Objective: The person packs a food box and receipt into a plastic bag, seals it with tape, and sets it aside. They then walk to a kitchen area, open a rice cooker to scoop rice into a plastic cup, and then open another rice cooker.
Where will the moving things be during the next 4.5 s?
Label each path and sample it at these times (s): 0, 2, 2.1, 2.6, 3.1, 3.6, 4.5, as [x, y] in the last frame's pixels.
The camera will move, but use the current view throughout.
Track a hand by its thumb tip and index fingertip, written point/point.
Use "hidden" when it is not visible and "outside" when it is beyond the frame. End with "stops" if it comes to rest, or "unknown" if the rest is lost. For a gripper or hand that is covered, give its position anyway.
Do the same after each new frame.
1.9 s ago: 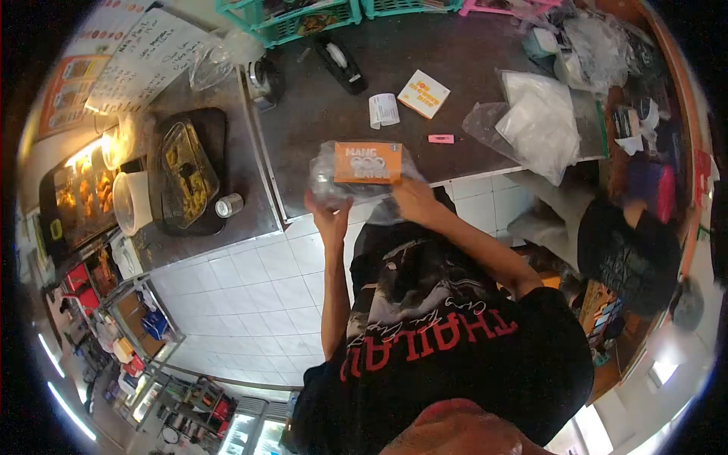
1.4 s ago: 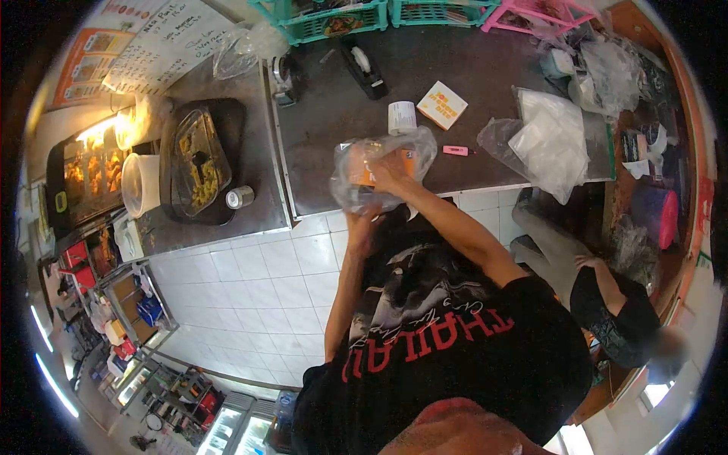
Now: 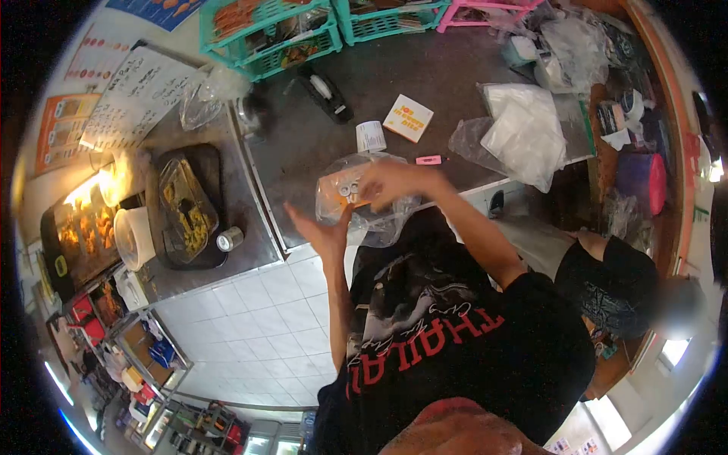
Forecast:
large clear plastic bag: [364, 199] [364, 199] [364, 199] [354, 186] [340, 195] [338, 201] [356, 188]
left hand: [343, 208]/[290, 203] [329, 154]/[320, 160] [313, 173]/[307, 180] [292, 202]/[297, 210] [296, 206]/[297, 197] [291, 216]/[293, 209] [295, 212]/[291, 201]
right hand: [376, 206]/[366, 191] [555, 69]/[554, 68] [561, 70]/[560, 68] [601, 61]/[600, 60] [330, 206]/[329, 203] [375, 207]/[370, 180] [357, 201]/[341, 184]

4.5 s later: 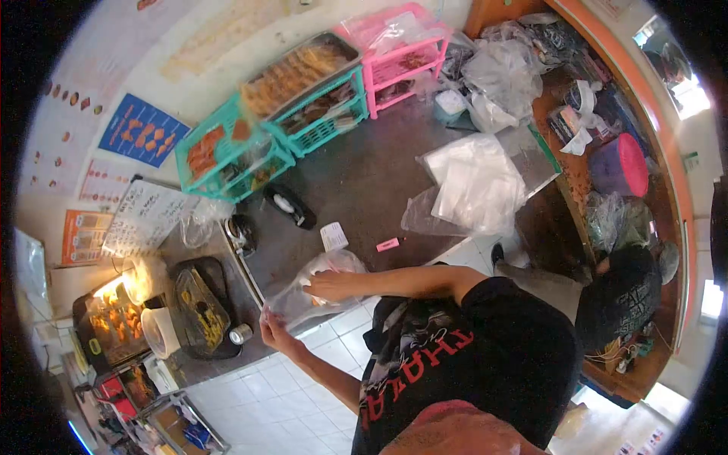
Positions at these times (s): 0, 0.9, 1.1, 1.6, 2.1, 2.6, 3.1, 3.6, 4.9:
small clear plastic bag: hidden hidden [371, 26] [372, 38] [425, 11] [452, 38] [420, 102] [355, 120] outside
left hand: [269, 314]/[266, 306] [309, 342]/[300, 342] [309, 301]/[299, 300] [364, 185]/[352, 179] [400, 41]/[390, 37] [422, 34]/[421, 30] [405, 99]/[404, 103] [332, 96]/[331, 109] outside
right hand: [320, 298]/[305, 286] [381, 16]/[384, 14] [378, 16]/[379, 14] [358, 22]/[359, 19] outside [481, 24]/[481, 24] [399, 43]/[395, 36] [382, 8]/[382, 5] outside

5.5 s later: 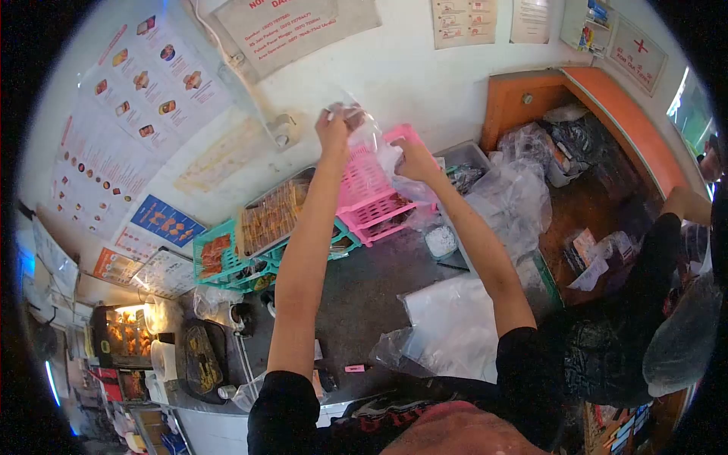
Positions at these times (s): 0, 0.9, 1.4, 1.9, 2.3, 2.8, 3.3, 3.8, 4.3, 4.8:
small clear plastic bag: [358, 123] [284, 342] [333, 379] [353, 407] [345, 424] [359, 441] [354, 442] [343, 434] [355, 435] [350, 441]
left hand: [337, 103]/[340, 101] [266, 336]/[268, 331] [313, 371]/[314, 373] [334, 393]/[334, 390] [337, 407]/[338, 406] [357, 433]/[357, 429] [345, 433]/[342, 427] [347, 437]/[349, 436] [356, 443]/[358, 444] [340, 438]/[336, 436]
right hand: [396, 170]/[394, 143] [373, 147]/[377, 132] [339, 358]/[334, 349] [360, 411]/[360, 406] [360, 425]/[360, 420] [367, 442]/[368, 440] [359, 445]/[360, 439] [347, 440]/[352, 440] [374, 439]/[375, 434] [364, 438]/[364, 435]

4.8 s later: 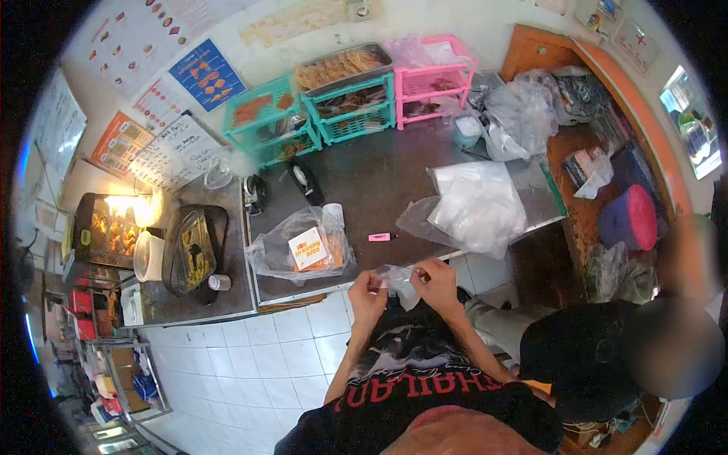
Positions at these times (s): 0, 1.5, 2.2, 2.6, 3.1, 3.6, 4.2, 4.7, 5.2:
small clear plastic bag: [397, 282] [375, 265] [380, 267] [380, 271] [392, 273] [394, 268] [388, 273] [392, 279] [398, 273]
left hand: [383, 282]/[379, 280] [368, 270]/[366, 266] [377, 274]/[376, 271] [377, 272]/[376, 271] [380, 279]/[374, 280] [385, 283]/[379, 282] [369, 274]/[370, 262] [381, 278]/[376, 280] [385, 269]/[376, 277]
right hand: [416, 273]/[417, 266] [394, 271]/[396, 265] [391, 278]/[390, 278] [383, 283]/[386, 281] [409, 259]/[411, 257] [408, 264]/[413, 255] [405, 264]/[405, 255] [400, 271]/[403, 266] [408, 265]/[410, 258]

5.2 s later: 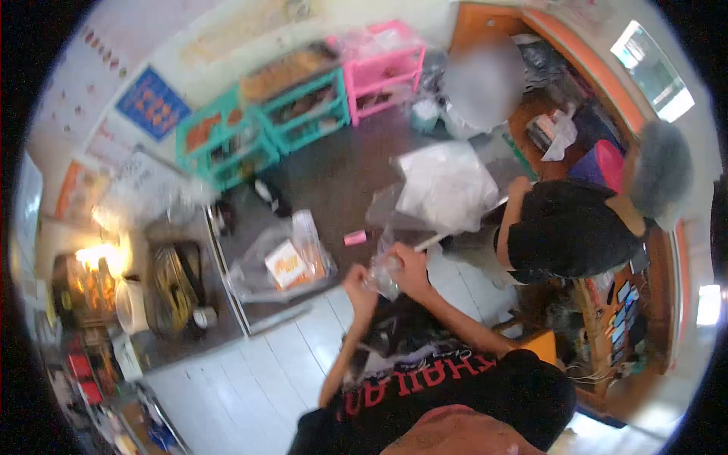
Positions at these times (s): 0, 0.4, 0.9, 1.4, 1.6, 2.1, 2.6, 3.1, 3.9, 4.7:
small clear plastic bag: [384, 273] [374, 267] [377, 279] [323, 311] [329, 331] [335, 347] [240, 312] [296, 233] [363, 246] [359, 259]
silver drink can: [205, 317] [205, 317] [205, 317] [205, 317] [205, 317] [211, 322] [245, 289] [319, 234] [372, 241] [359, 254]
left hand: [370, 272]/[363, 281] [365, 272]/[359, 266] [362, 271]/[357, 269] [326, 311]/[321, 317] [322, 341]/[317, 346] [337, 364]/[331, 365] [232, 322]/[230, 320] [341, 251]/[337, 243] [424, 252]/[419, 241] [341, 251]/[347, 244]
right hand: [392, 262]/[393, 255] [397, 266]/[396, 255] [381, 274]/[378, 258] [313, 304]/[288, 287] [225, 336]/[210, 324] [213, 331]/[200, 318] [242, 298]/[223, 282] [325, 251]/[323, 221] [356, 235]/[354, 226] [369, 249]/[360, 243]

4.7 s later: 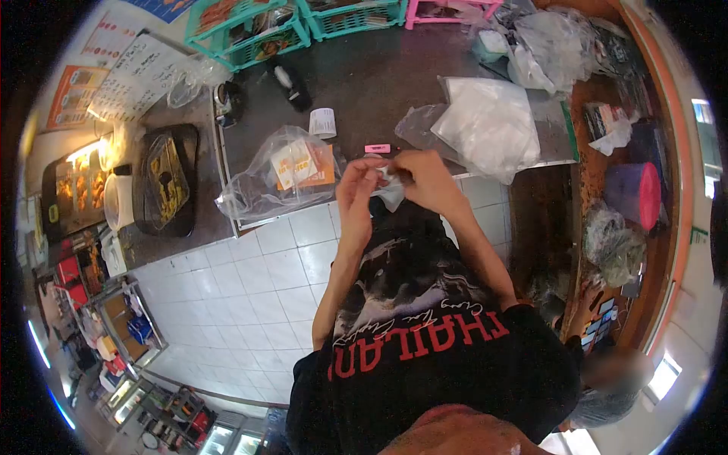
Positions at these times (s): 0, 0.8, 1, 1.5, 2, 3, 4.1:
small clear plastic bag: [389, 185] [403, 178] [396, 176] [395, 175] [387, 165] [374, 152] [381, 166]
silver drink can: [387, 176] [393, 170] [392, 170] [382, 179] [386, 168] [378, 149] hidden
clear plastic cup of dark drink: hidden [232, 381] [232, 381] [232, 381] [232, 381] [357, 109] [376, 119]
left hand: [372, 173]/[380, 165] [451, 215]/[444, 192] [409, 196]/[402, 178] [362, 180]/[369, 177] [385, 181]/[356, 167] [350, 166]/[349, 165] [348, 161]/[343, 148]
right hand: [402, 175]/[393, 165] [384, 180]/[387, 154] [390, 181]/[392, 153] [380, 192]/[377, 164] [378, 174]/[373, 157] [361, 134]/[361, 98] [386, 177]/[375, 169]

